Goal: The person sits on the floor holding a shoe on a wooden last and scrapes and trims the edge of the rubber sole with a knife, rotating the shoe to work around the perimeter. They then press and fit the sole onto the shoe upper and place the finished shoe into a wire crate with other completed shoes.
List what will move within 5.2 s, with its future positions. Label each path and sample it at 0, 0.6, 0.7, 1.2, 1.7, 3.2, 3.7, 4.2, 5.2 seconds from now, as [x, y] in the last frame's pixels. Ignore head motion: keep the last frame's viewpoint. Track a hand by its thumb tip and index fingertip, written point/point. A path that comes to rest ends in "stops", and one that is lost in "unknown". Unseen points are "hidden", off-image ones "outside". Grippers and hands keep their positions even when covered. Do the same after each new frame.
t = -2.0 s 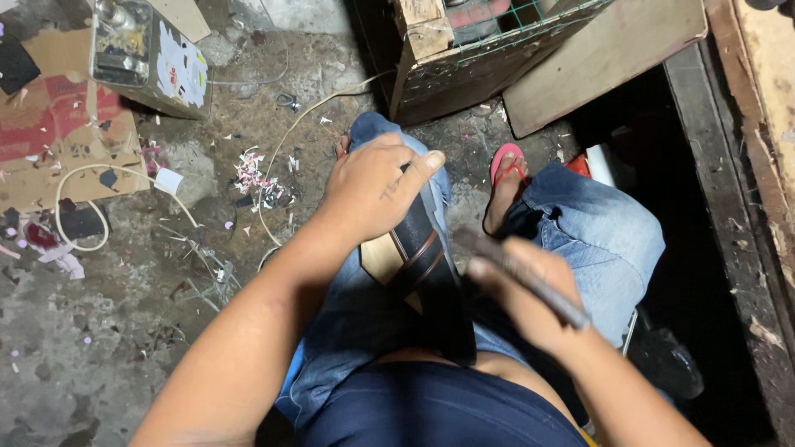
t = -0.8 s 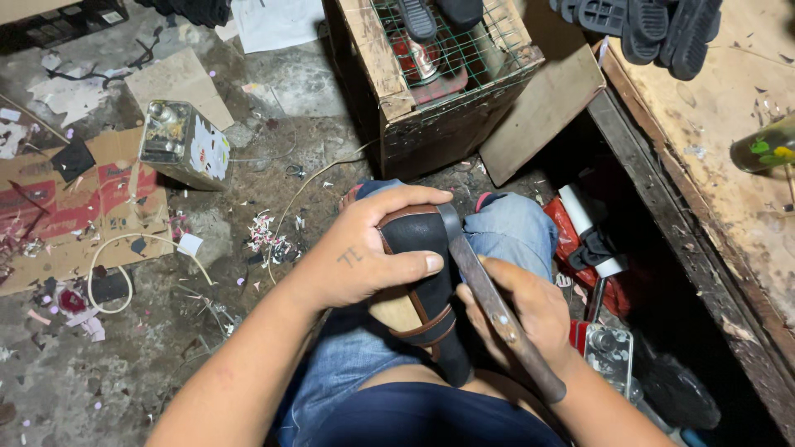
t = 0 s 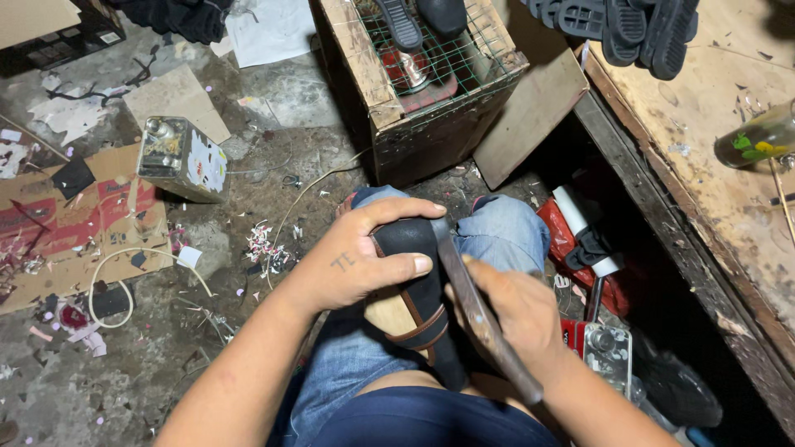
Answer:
black strap shoe on wooden last: [414, 302] [403, 297] [406, 295] [399, 293] [394, 291] [393, 284] [392, 283] [393, 283] [425, 300]
cobbler's hammer: [487, 323] [473, 333] [472, 328] [449, 306] [432, 273] [447, 290] [460, 306] [450, 295] [504, 213]
left hand: [425, 266]/[439, 217] [404, 258]/[419, 216] [407, 257]/[420, 215] [391, 243]/[402, 211] [386, 244]/[397, 218] [385, 239]/[396, 214] [383, 241]/[394, 214] [386, 240]/[397, 213] [425, 261]/[443, 215]
right hand: [447, 292]/[463, 263] [451, 319]/[452, 280] [449, 310]/[455, 270] [430, 290]/[430, 253] [416, 264]/[414, 236] [429, 285]/[423, 254] [439, 294]/[427, 266] [432, 284]/[427, 261] [462, 197]/[476, 178]

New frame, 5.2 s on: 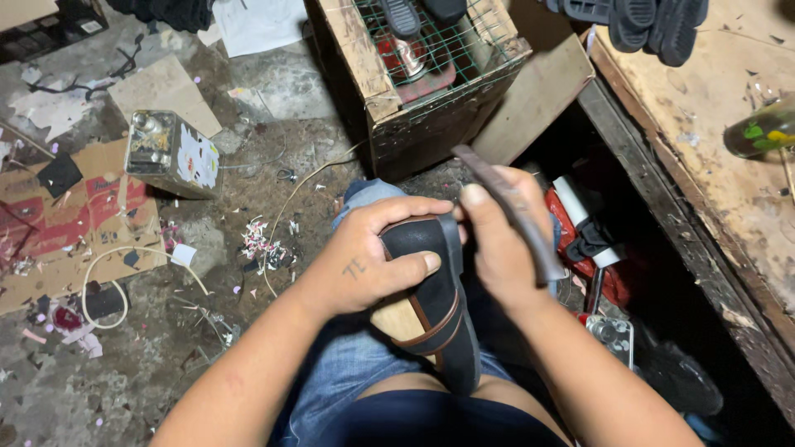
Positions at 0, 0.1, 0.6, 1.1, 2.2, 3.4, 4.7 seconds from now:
black strap shoe on wooden last: [431, 304] [431, 302] [433, 308] [427, 308] [432, 307] [367, 265] [350, 304]
cobbler's hammer: [512, 211] [528, 223] [509, 264] [497, 271] [498, 258] [499, 298] [449, 260]
left hand: [431, 264]/[448, 214] [428, 264]/[443, 211] [438, 271]/[438, 213] [431, 264]/[431, 210] [433, 267]/[430, 210] [370, 204]/[397, 175] [378, 235]/[391, 230]
right hand: [467, 195]/[482, 173] [480, 208]/[490, 184] [463, 270]/[477, 230] [457, 269]/[471, 235] [460, 258]/[473, 236] [448, 297]/[466, 270] [404, 268]/[393, 246]

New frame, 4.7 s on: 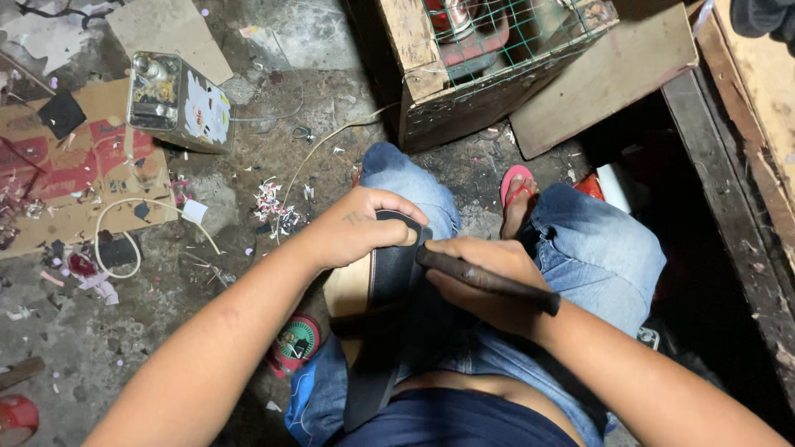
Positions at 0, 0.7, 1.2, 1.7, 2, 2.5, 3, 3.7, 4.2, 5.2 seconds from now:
black strap shoe on wooden last: [373, 310] [403, 262] [433, 288] [422, 314] [415, 323] [391, 312] [384, 255] [372, 240] [402, 336] [419, 351]
cobbler's hammer: [489, 279] [594, 316] [583, 368] [579, 392] [599, 383] [552, 434] outside [528, 412] [568, 378] [544, 420]
left hand: [409, 237]/[423, 229] [415, 282]/[428, 207] [444, 330]/[461, 247] [449, 335]/[456, 276] [445, 356]/[454, 301] [342, 272]/[396, 269] [359, 318]/[397, 242] [341, 284]/[394, 228] [299, 329]/[348, 207] [409, 262]/[395, 213]
right hand: [437, 280]/[427, 255] [514, 306]/[518, 259] [501, 334]/[511, 290] [478, 350]/[478, 309] [503, 364]/[498, 320] [471, 401]/[460, 362] [501, 415]/[505, 366] [475, 383]/[485, 340] [507, 378]/[492, 326] [480, 384]/[496, 342]

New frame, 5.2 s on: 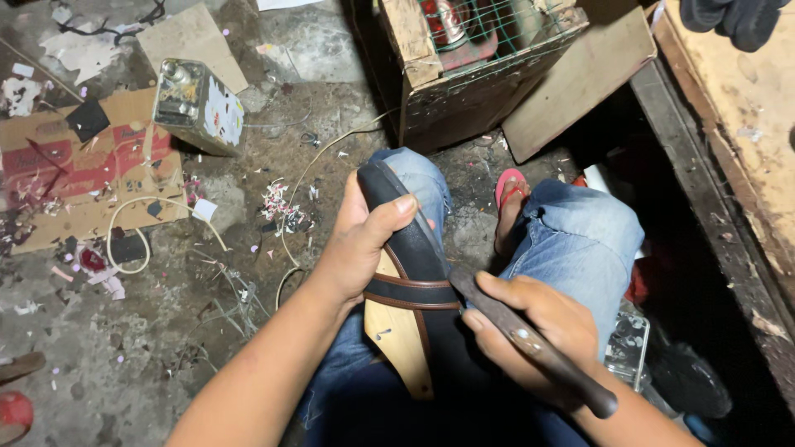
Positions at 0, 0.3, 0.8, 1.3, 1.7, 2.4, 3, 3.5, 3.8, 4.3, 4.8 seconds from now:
black strap shoe on wooden last: [416, 292] [417, 288] [428, 290] [425, 295] [437, 301] [435, 301] [429, 283] [476, 309] [457, 215] [452, 236] [384, 198]
cobbler's hammer: [528, 341] [515, 347] [516, 302] [523, 344] [530, 326] [518, 347] [535, 279] [568, 182] [655, 199] [545, 325] [554, 290]
left hand: [408, 204]/[396, 174] [416, 200]/[400, 168] [441, 198]/[426, 170] [399, 171]/[417, 151] [438, 207]/[435, 161] [421, 198]/[426, 158] [381, 155]/[416, 161] [511, 267]/[481, 154] [493, 261]/[470, 156] [471, 265]/[479, 200] [388, 128]/[360, 92]
right hand: [471, 318]/[484, 274] [460, 306]/[476, 275] [465, 267]/[487, 233] [480, 321]/[500, 281] [485, 294]/[518, 253] [482, 322]/[512, 279] [474, 267]/[486, 205] [490, 174]/[515, 116] [552, 183]/[570, 109] [486, 302]/[517, 250] [554, 291]/[578, 234]

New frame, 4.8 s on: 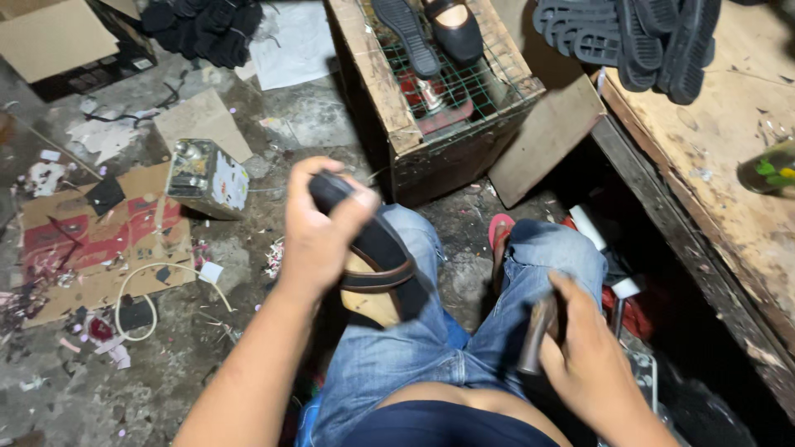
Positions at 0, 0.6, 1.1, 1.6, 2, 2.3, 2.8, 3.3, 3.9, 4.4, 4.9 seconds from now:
black strap shoe on wooden last: [373, 258] [455, 290] [527, 277] [533, 277] [488, 268] [407, 232] [403, 225] [397, 224] [384, 225] [340, 203] [349, 217]
cobbler's hammer: [538, 333] [526, 350] [513, 368] [513, 368] [513, 368] hidden hidden hidden hidden hidden hidden
left hand: [372, 198]/[347, 170] [359, 184]/[382, 197] [415, 204]/[420, 198] [450, 276]/[427, 210] [496, 330]/[518, 279] [438, 275]/[448, 245] [454, 286]/[449, 264] [452, 289]/[445, 259] [439, 282]/[433, 252] [360, 217]/[373, 202] [348, 216]/[386, 221]
right hand: [542, 333]/[556, 277] [502, 364]/[521, 320] [613, 323]/[563, 289] [620, 315]/[596, 275] [574, 211]/[570, 189] [478, 262]/[466, 253] [470, 278]/[457, 253] [470, 276]/[463, 255] [473, 318]/[460, 267] [436, 393]/[441, 335] [448, 324]/[443, 302]

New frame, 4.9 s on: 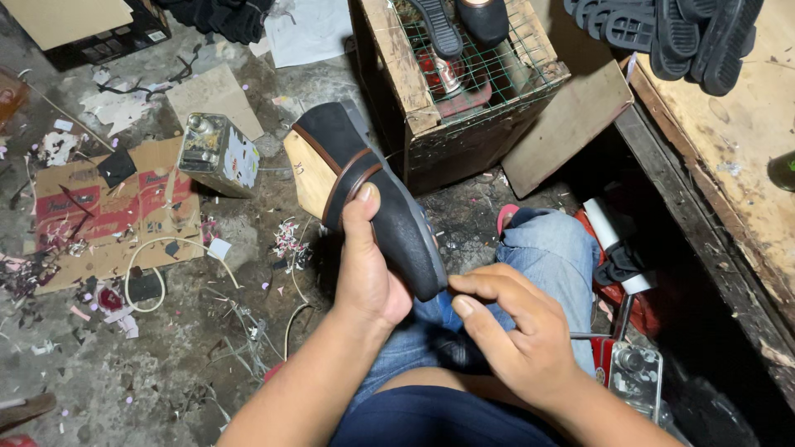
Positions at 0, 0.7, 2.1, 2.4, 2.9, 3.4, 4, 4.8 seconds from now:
black strap shoe on wooden last: [366, 192] [374, 198] [353, 174] [362, 179] [363, 179] [368, 180] [361, 184] [364, 187]
cobbler's hammer: hidden hidden [524, 357] [504, 351] [499, 349] [497, 334] [496, 355] [483, 362]
left hand: [365, 191]/[403, 200] [398, 223]/[408, 198] [369, 184]/[386, 170] [382, 186]/[395, 173] [380, 186]/[397, 175] [392, 190]/[393, 161] [367, 184]/[393, 183] [367, 181]/[391, 178]
right hand: [463, 306]/[458, 284] [461, 294]/[471, 286] [482, 337]/[503, 288] [467, 316]/[489, 276] [463, 310]/[481, 270] [465, 295]/[484, 257] [474, 340]/[488, 296] [458, 334]/[472, 289]

